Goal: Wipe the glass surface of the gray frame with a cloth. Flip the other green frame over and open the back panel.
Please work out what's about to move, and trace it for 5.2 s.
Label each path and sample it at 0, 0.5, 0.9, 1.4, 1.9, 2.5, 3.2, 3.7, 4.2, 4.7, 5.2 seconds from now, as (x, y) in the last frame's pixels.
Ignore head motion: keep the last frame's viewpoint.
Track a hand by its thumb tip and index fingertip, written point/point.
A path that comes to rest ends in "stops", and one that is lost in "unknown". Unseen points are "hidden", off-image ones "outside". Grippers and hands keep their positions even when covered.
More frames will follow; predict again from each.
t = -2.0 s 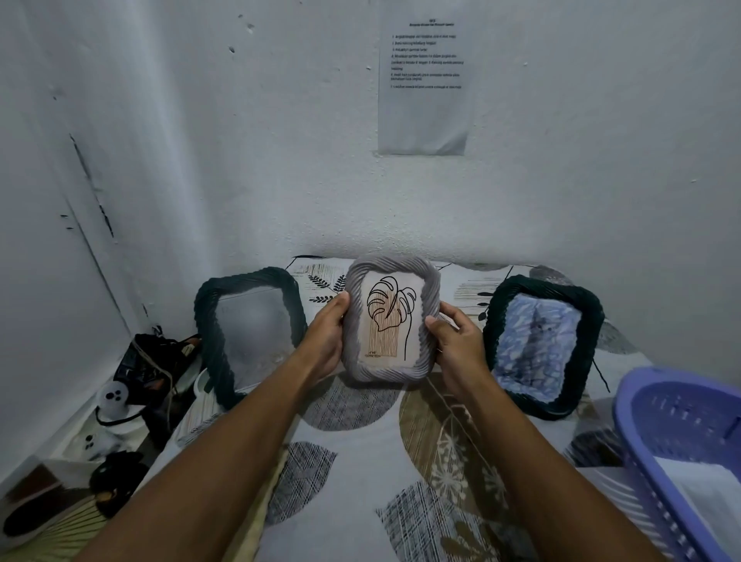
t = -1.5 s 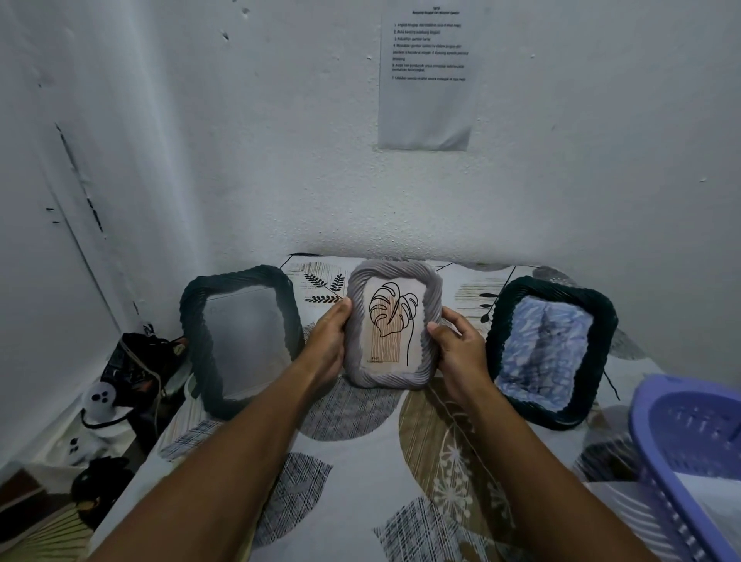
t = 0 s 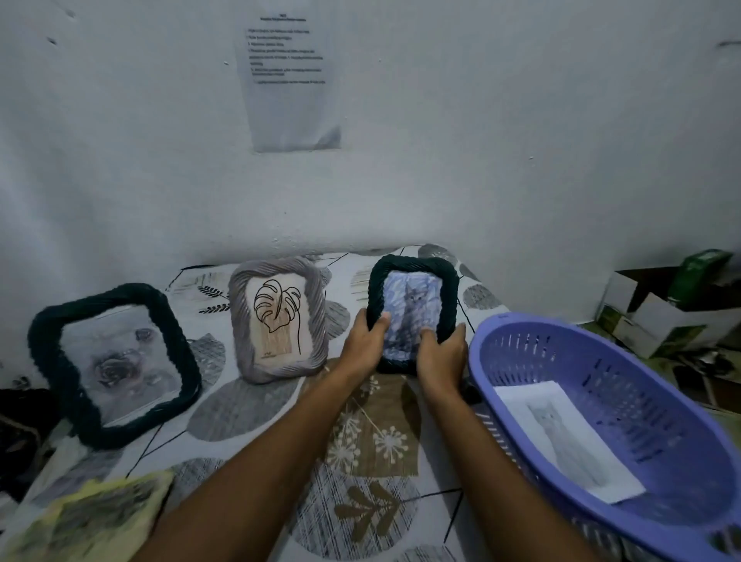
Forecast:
green woven picture frame: (412, 313) (369, 291) (295, 358) (265, 428) (261, 412) (284, 448) (299, 499) (307, 491) stops
brown cardboard back panel: hidden hidden hidden hidden (249, 428) (272, 468) (290, 509) (298, 498) stops
cat picture with white back: (411, 313) (367, 294) (297, 357) (263, 426) hidden hidden hidden hidden hidden hidden hidden
left hand: (389, 310)/(370, 305) (312, 302)/(317, 289) (224, 416)/(215, 376) (177, 503)/(162, 448) (253, 442)/(241, 444) (172, 476)/(176, 474) (217, 503)/(220, 508) (229, 490)/(226, 491) (261, 430)/(249, 440) (253, 437)/(247, 436) (254, 447)/(229, 418)
right hand: (429, 326)/(466, 319) (398, 322)/(422, 306) (354, 394)/(356, 364) (322, 475)/(327, 445) (278, 488)/(265, 471) (343, 422)/(346, 387) (351, 479)/(348, 482) (346, 462)/(357, 470) (319, 417)/(325, 421) (326, 418)/(326, 414) (330, 429)/(337, 408)

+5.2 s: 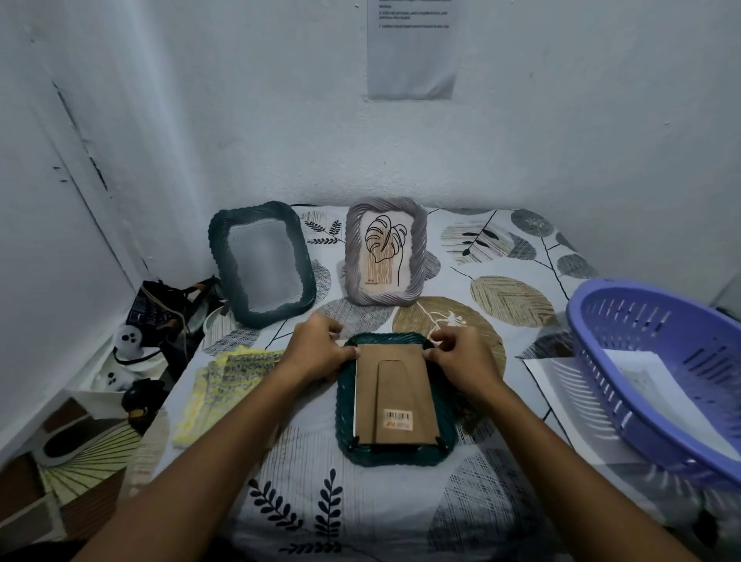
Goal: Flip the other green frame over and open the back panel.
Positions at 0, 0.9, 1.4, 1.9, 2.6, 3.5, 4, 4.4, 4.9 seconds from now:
green woven picture frame: (395, 397) (393, 403) (393, 404) (395, 403) (395, 404) (384, 407) stops
left hand: (361, 347)/(339, 324) (363, 437)/(342, 399) (358, 434)/(341, 399) (352, 434)/(336, 399) (348, 436)/(336, 398) (345, 402)/(340, 387) (330, 402)/(330, 392) (344, 379)/(341, 378) (353, 382)/(347, 374)
right hand: (424, 348)/(430, 333) (427, 426)/(444, 388) (427, 428)/(441, 392) (438, 429)/(437, 396) (450, 434)/(442, 395) (396, 388)/(404, 386) (385, 389)/(391, 376) (391, 377)/(393, 377) (396, 367)/(399, 368)

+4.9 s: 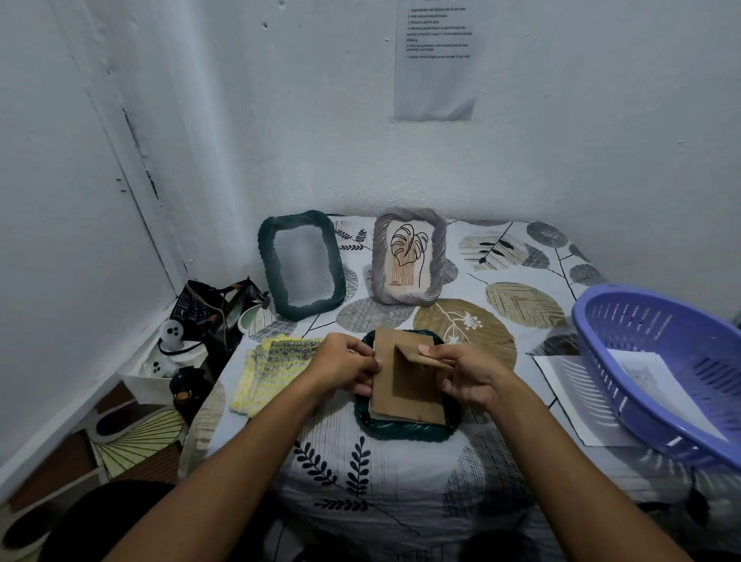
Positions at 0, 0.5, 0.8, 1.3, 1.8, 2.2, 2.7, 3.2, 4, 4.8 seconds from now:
brown cardboard back panel: (406, 377) (408, 373) (408, 369) (425, 356) (499, 372) (490, 380) (487, 385) (483, 384) (493, 389) (493, 389)
cat picture with white back: hidden hidden hidden (404, 374) (404, 374) (404, 374) (404, 374) (404, 374) (398, 375) (432, 337)
left hand: (379, 366)/(374, 360) (378, 366)/(373, 354) (377, 365)/(374, 352) (398, 350)/(391, 338) (461, 437)/(470, 359) (453, 440)/(459, 369) (453, 441)/(464, 380) (448, 394)/(446, 343) (386, 412)/(383, 362) (406, 337)/(404, 322)
right hand: (417, 353)/(419, 355) (419, 346)/(420, 348) (416, 356)/(420, 358) (436, 369)/(450, 325) (514, 379)/(524, 344) (502, 386)/(508, 363) (490, 386)/(508, 385) (488, 371)/(493, 348) (417, 366)/(430, 348) (457, 330)/(459, 319)

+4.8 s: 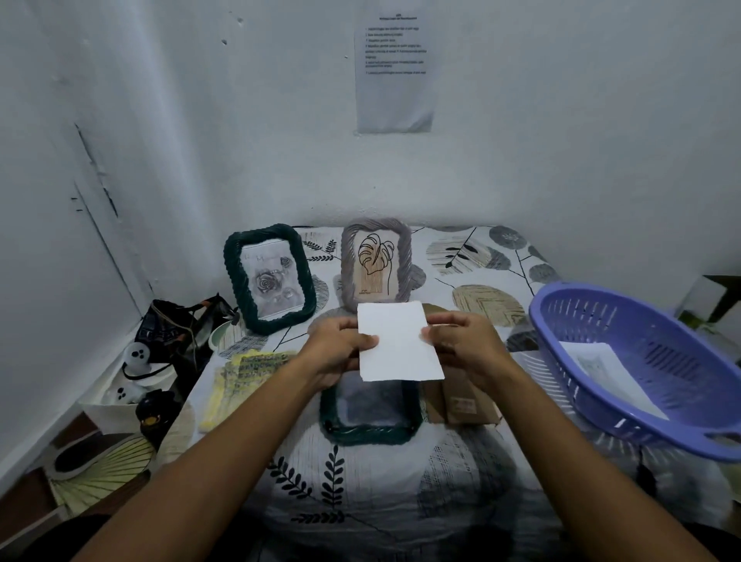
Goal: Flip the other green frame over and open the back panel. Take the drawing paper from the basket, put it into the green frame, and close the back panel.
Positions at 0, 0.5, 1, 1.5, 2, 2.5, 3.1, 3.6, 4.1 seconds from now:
cat picture with white back: (398, 342) (494, 363) (545, 381) (551, 392) (545, 394) stops
white paper with pencil drawing: (610, 378) (610, 378) (610, 378) (610, 378) (612, 378) (611, 377) (608, 305) (476, 307) (377, 378)
purple plastic basket: (639, 367) (648, 366) (655, 365) (647, 366) (642, 368) stops
left hand: (375, 344)/(373, 329) (471, 358)/(462, 341) (528, 375)/(517, 362) (543, 380)/(524, 373) (563, 340)/(541, 337) (566, 352)/(540, 335) (585, 272)/(588, 286) (445, 295)/(450, 279) (350, 378)/(338, 353)
right hand: (423, 334)/(425, 323) (546, 351)/(554, 342) (545, 339)/(554, 336) (534, 346)/(545, 342) (613, 376)/(647, 365) (627, 384)/(648, 371) (589, 292)/(604, 295) (497, 288)/(503, 265) (401, 375)/(403, 372)

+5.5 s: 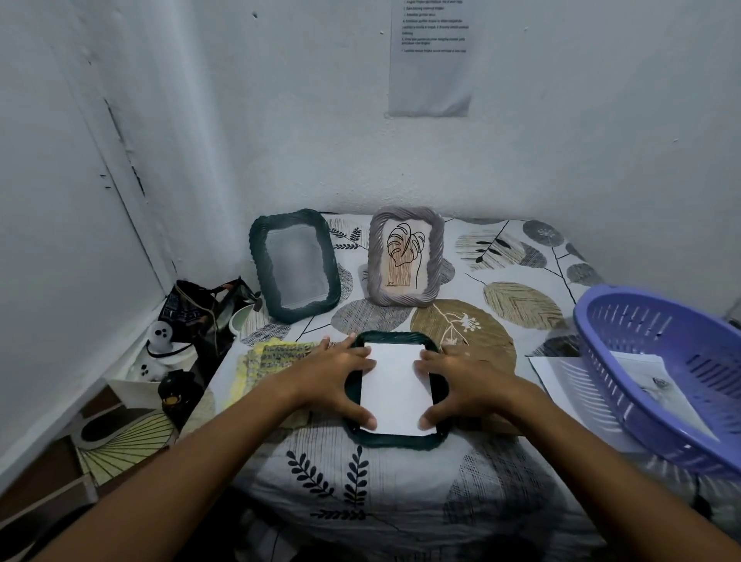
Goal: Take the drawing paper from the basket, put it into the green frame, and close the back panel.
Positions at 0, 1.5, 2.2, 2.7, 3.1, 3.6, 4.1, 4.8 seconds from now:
brown cardboard back panel: (482, 394) (484, 388) (485, 345) (410, 346) (391, 371) (397, 380) stops
white paper with pencil drawing: (397, 388) (406, 407) (406, 407) (406, 407) (406, 407) hidden hidden hidden
left hand: (376, 424)/(376, 357) (446, 412)/(443, 352) (459, 340)/(463, 327) (380, 345)/(385, 330) (366, 373)/(359, 362) (376, 381)/(364, 366) (376, 381)/(365, 369) (378, 384)/(367, 377)
right hand: (418, 423)/(414, 357) (463, 388)/(488, 373) (478, 327)/(499, 327) (429, 350)/(435, 330) (403, 371)/(422, 350) (406, 379)/(425, 365) (407, 376)/(422, 370) (406, 383)/(421, 377)

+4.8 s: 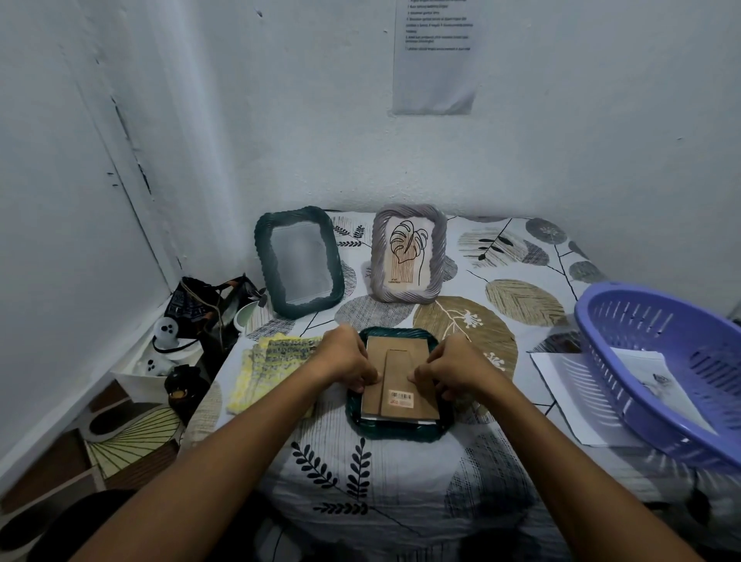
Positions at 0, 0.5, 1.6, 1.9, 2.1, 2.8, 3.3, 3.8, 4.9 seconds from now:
left hand: (380, 378)/(370, 371) (376, 382)/(364, 372) (367, 394)/(369, 365) (368, 380)/(371, 357) (365, 335)/(369, 325) (363, 339)/(372, 332) (364, 340)/(370, 332) (366, 336)/(368, 333) (377, 370)/(371, 356)
right hand: (408, 377)/(422, 371) (404, 384)/(424, 366) (422, 379)/(427, 360) (428, 366)/(426, 348) (437, 335)/(429, 323) (431, 340)/(423, 332) (427, 338)/(424, 337) (428, 336)/(426, 336) (430, 373)/(429, 358)

